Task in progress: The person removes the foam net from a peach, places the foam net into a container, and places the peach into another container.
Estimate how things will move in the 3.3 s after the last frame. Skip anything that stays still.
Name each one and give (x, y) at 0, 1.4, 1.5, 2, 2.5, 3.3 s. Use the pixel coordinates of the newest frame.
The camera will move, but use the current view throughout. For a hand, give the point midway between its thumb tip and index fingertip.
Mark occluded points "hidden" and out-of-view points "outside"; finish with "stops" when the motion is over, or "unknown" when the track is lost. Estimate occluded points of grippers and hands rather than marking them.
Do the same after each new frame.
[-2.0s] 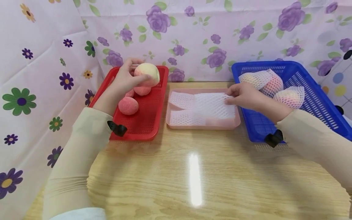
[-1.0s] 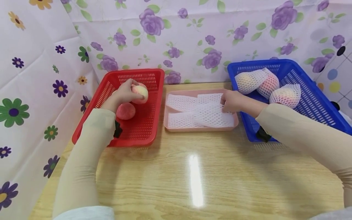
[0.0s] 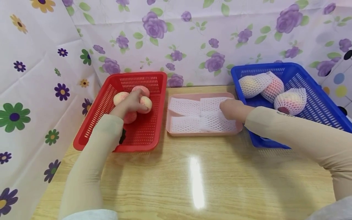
pink and yellow peach: (145, 105) (152, 107) (152, 108) stops
white foam net: (218, 121) (229, 125) (231, 125) (231, 130) stops
left hand: (146, 102) (148, 104) (147, 103) (155, 95) (174, 93) (212, 105)
right hand: (223, 113) (219, 110) (220, 109) (228, 101) (242, 87) (276, 80)

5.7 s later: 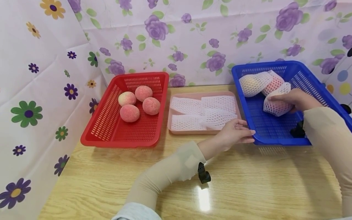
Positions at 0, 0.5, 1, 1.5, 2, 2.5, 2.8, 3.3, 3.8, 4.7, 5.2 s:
pink and yellow peach: (277, 103) (276, 99) (275, 96) (275, 92) (268, 92) (256, 95) (247, 99) (230, 111) (217, 111) (211, 126) (211, 123)
white foam net: (278, 101) (277, 97) (277, 93) (276, 89) (270, 89) (259, 91) (250, 95) (233, 108) (220, 109) (214, 126) (214, 123)
left hand: (248, 128) (247, 128) (243, 126) (233, 119) (229, 111) (228, 105) (228, 105) (226, 110) (212, 109) (205, 123) (201, 118)

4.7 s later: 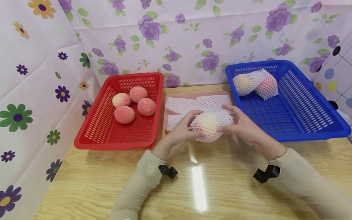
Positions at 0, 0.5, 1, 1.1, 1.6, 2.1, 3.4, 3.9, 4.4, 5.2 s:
pink and yellow peach: (207, 125) (207, 122) (204, 117) (202, 117) (200, 118) (198, 121) (196, 122) (194, 123) (184, 116) (159, 103)
white foam net: (210, 125) (210, 122) (207, 118) (206, 118) (203, 118) (202, 121) (200, 123) (202, 124) (198, 117) (188, 104)
left hand: (201, 122) (197, 117) (188, 112) (186, 112) (186, 115) (187, 120) (185, 120) (187, 122) (178, 116) (157, 102)
right hand: (217, 117) (214, 120) (212, 118) (211, 118) (207, 118) (206, 118) (205, 122) (207, 124) (207, 118) (198, 102)

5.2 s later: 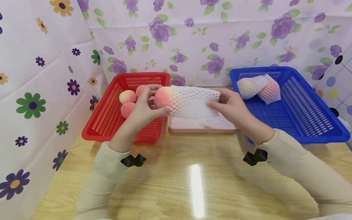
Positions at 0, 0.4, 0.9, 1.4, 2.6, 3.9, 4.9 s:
pink and yellow peach: (167, 100) (155, 97) (139, 99) (136, 109) (138, 124) (136, 129) (136, 129)
white foam net: (194, 102) (181, 101) (179, 99) (184, 102) (185, 108) stops
left hand: (164, 99) (153, 96) (137, 96) (134, 104) (140, 119) (143, 108) (193, 102)
right hand: (204, 101) (196, 101) (191, 98) (195, 100) (197, 110) (200, 99) (224, 79)

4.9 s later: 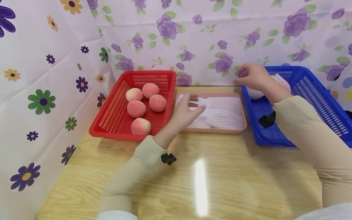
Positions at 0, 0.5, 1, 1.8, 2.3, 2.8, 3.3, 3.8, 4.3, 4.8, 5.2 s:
left hand: (199, 102) (223, 107) (235, 113) (250, 117) stops
right hand: (231, 78) (253, 74) (257, 76) (248, 88) (248, 89) (249, 91) (250, 93) (249, 95) (249, 95) (251, 91) (254, 91)

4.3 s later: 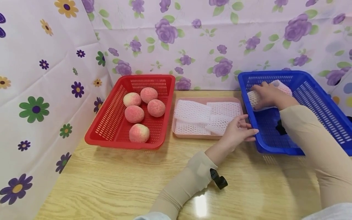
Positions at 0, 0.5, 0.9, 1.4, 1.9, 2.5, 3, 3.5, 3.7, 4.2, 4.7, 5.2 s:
yellowish peach: (255, 98) (259, 96) (260, 96) (265, 96) (267, 94) (254, 102) (241, 112) (224, 120) (219, 120) (215, 122) (214, 123) (211, 128)
white foam net: (255, 99) (260, 97) (262, 98) (266, 98) (269, 95) (257, 104) (244, 114) (227, 121) (222, 121) (217, 123) (216, 124) (214, 130)
left hand: (250, 123) (250, 122) (250, 123) (248, 122) (244, 114) (239, 106) (229, 114) (212, 119) (207, 120) (202, 120) (198, 119) (196, 123)
right hand: (249, 100) (251, 96) (254, 96) (260, 96) (263, 93) (251, 100) (238, 110) (224, 118) (222, 119) (216, 121) (216, 123) (215, 126)

